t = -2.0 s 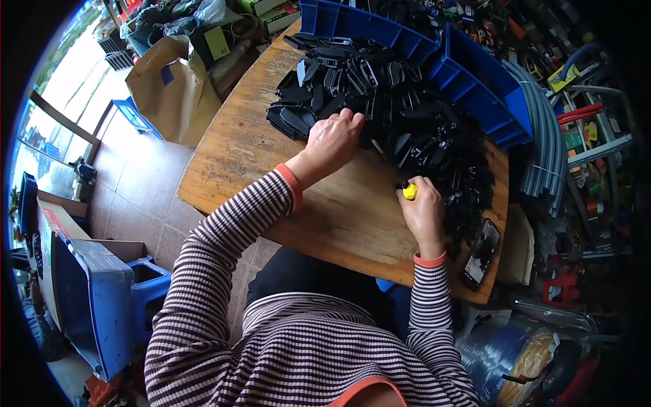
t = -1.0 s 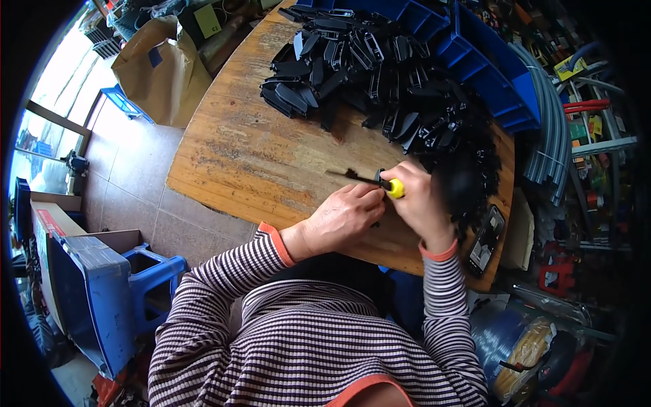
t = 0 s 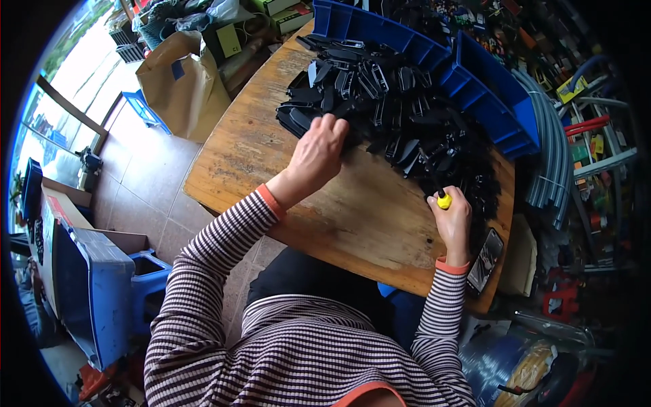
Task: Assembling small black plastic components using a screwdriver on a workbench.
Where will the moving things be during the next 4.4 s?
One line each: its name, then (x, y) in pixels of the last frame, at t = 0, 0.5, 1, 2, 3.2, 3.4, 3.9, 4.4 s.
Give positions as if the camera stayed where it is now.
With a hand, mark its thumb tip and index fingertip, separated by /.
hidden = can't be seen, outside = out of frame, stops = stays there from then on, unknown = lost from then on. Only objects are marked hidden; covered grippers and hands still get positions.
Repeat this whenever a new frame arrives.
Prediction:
yellow-handled screwdriver: (444, 199) (412, 217) (423, 220) (418, 206) (481, 226) (471, 211) (435, 193) (417, 206)
black plastic housing: (344, 140) (359, 181) (365, 191) (393, 229) (431, 119) hidden hidden hidden
black plastic housing: hidden hidden hidden hidden hidden (395, 134) (379, 218) (386, 208)
left hand: (336, 150)/(344, 136) (352, 189)/(353, 174) (350, 185)/(356, 175) (375, 241)/(384, 234) (413, 146)/(412, 136) (385, 151)/(391, 145) (386, 205)/(394, 200) (365, 243)/(385, 232)
right hand: (431, 199)/(440, 194) (404, 222)/(410, 212) (412, 214)/(417, 208) (407, 206)/(411, 201) (467, 204)/(468, 208) (460, 197)/(464, 197) (425, 192)/(437, 196) (402, 198)/(409, 194)

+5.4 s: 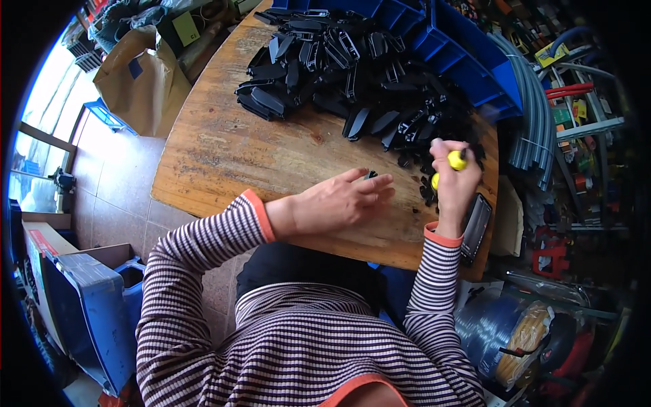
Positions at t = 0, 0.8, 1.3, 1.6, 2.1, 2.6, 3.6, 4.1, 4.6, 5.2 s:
yellow-handled screwdriver: (459, 159) (425, 181) (422, 185) (402, 191) (424, 177) (419, 168) (391, 184) (370, 189) (457, 159) (420, 192)
black plastic housing: hidden (350, 118) (372, 209) (367, 202) (367, 201) (369, 207) hidden hidden hidden hidden
black plastic housing: hidden hidden (351, 119) (351, 119) (351, 119) (351, 119) (360, 205) (361, 201) (363, 202) (488, 13)
left hand: (357, 211)/(379, 202) (333, 139)/(345, 128) (366, 199)/(381, 193) (352, 213)/(376, 206) (346, 222)/(367, 216) (359, 202)/(377, 193) (352, 225)/(370, 202) (345, 231)/(367, 208) (350, 220)/(373, 202) (484, 24)/(478, 11)
right hand: (432, 142)/(434, 147) (408, 177)/(413, 170) (406, 178)/(412, 175) (387, 186)/(394, 180) (385, 175)/(391, 172) (407, 165)/(415, 163) (380, 177)/(387, 173) (380, 184)/(379, 176) (417, 142)/(419, 144) (413, 195)/(421, 182)

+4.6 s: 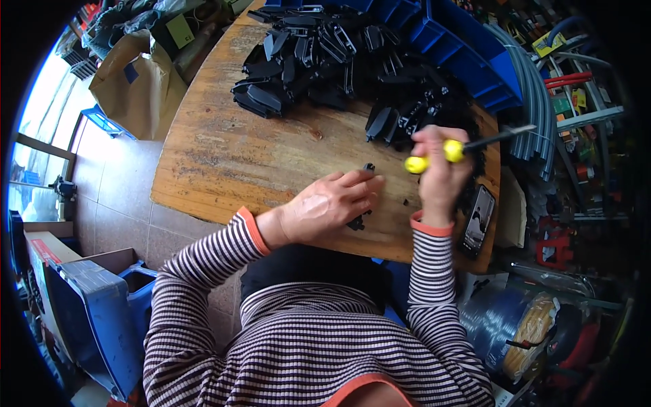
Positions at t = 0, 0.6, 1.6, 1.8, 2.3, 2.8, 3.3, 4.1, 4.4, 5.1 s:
yellow-handled screwdriver: (457, 150) (421, 185) (415, 171) (410, 170) (406, 175) (411, 179) (385, 192) (415, 196) (416, 191) (419, 197)
black plastic housing: (362, 197) outside hidden hidden hidden hidden hidden hidden hidden hidden
black plastic housing: hidden hidden (361, 169) (360, 178) (374, 183) (376, 185) (374, 183) hidden hidden hidden
left hand: (350, 216)/(372, 197) (478, 11)/outside (348, 191)/(361, 178) (348, 210)/(363, 194) (356, 220)/(380, 200) (358, 224)/(380, 201) (355, 232)/(377, 208) (361, 139)/(372, 127) (348, 114)/(352, 104) (345, 203)/(351, 186)
right hand: (415, 133)/(417, 136) (414, 187)/(421, 174) (406, 173)/(413, 165) (400, 174)/(410, 167) (400, 176)/(410, 170) (396, 174)/(402, 166) (383, 184)/(387, 178) (410, 196)/(415, 185) (410, 194)/(413, 184) (412, 200)/(414, 190)

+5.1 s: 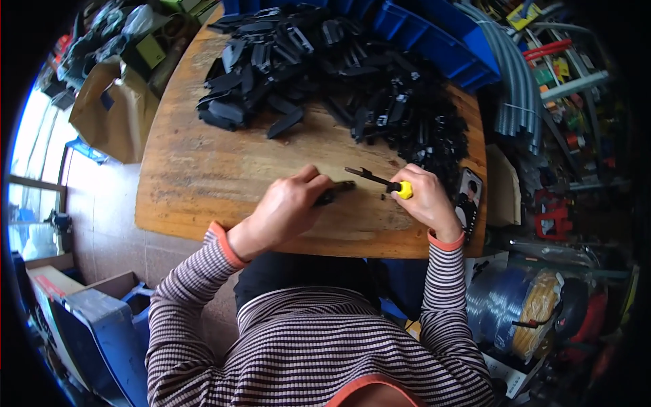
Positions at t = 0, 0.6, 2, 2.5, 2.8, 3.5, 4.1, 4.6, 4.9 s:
yellow-handled screwdriver: (400, 188) (389, 175) (432, 160) (419, 168) (413, 163) (405, 160) (384, 153) (388, 151) (374, 165)
black plastic housing: (333, 192) (347, 193) (353, 203) hidden hidden hidden hidden hidden hidden
black plastic housing: (285, 123) (285, 123) (285, 123) (336, 155) (358, 190) (347, 208) (350, 191) stops
left hand: (323, 204)/(326, 186) (334, 213)/(340, 194) (347, 203)/(366, 194) (314, 154)/(331, 141) (353, 177)/(370, 180) (342, 205)/(354, 196) (342, 215)/(348, 204) stops
right hand: (393, 192)/(394, 182) (370, 178)/(375, 169) (419, 156)/(424, 152) (409, 171)/(414, 161) (405, 166)/(413, 159) (396, 162)/(400, 155) (377, 158)/(380, 145) (380, 159)/(385, 148) (362, 167)/(369, 159)

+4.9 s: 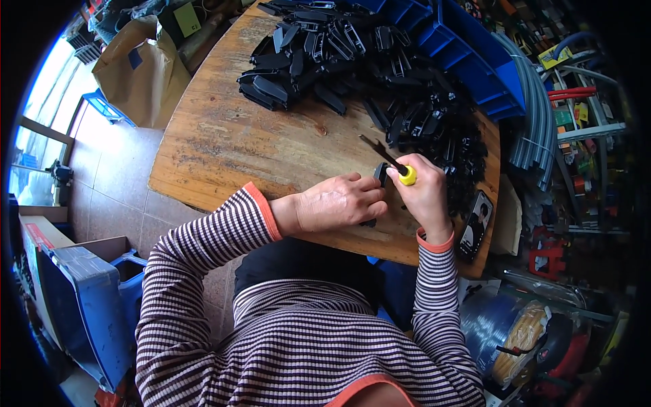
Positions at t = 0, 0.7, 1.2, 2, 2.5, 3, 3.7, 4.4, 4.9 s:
yellow-handled screwdriver: (405, 173) (420, 143) (457, 160) (447, 242) hidden hidden (504, 394) (496, 402) (500, 399)
left hand: (365, 216)/(373, 206) (367, 216)/(375, 205) (368, 209)/(378, 203) (504, 39)/(503, 34) (419, 119)/(433, 107) (450, 191)/(464, 180) (428, 227)/(449, 210) (441, 152)/(457, 132) (424, 143)/(446, 120)
right hand: (393, 172)/(401, 165) (415, 132)/(416, 135) (419, 137)/(425, 140) (429, 233)/(436, 224) unknown

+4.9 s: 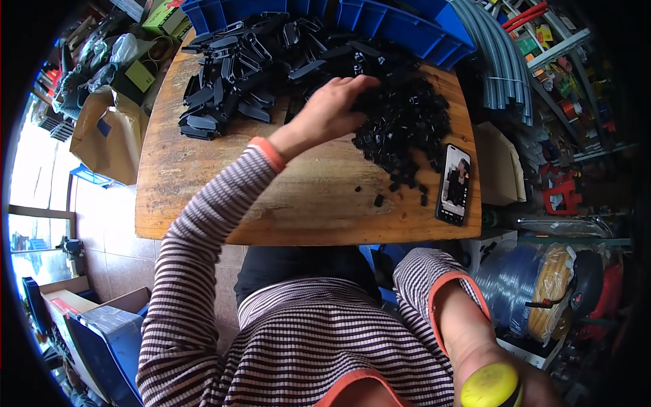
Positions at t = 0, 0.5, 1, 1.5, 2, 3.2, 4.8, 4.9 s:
yellow-handled screwdriver: (492, 388) (420, 181) (375, 145) (376, 153) (375, 157) (357, 155) (385, 204) (386, 203)
black plastic housing: hidden (301, 170) (302, 161) (334, 165) (332, 165) (336, 163) hidden hidden
black plastic housing: hidden (293, 174) (292, 166) (302, 159) (302, 159) (302, 159) (302, 174) (306, 174)
left hand: (361, 115)/(375, 84) (290, 158)/(314, 154) (288, 183)/(305, 166) (316, 194)/(338, 179) (317, 195)/(339, 179) (325, 199)/(343, 178) (289, 191)/(307, 179) (291, 193)/(312, 182)

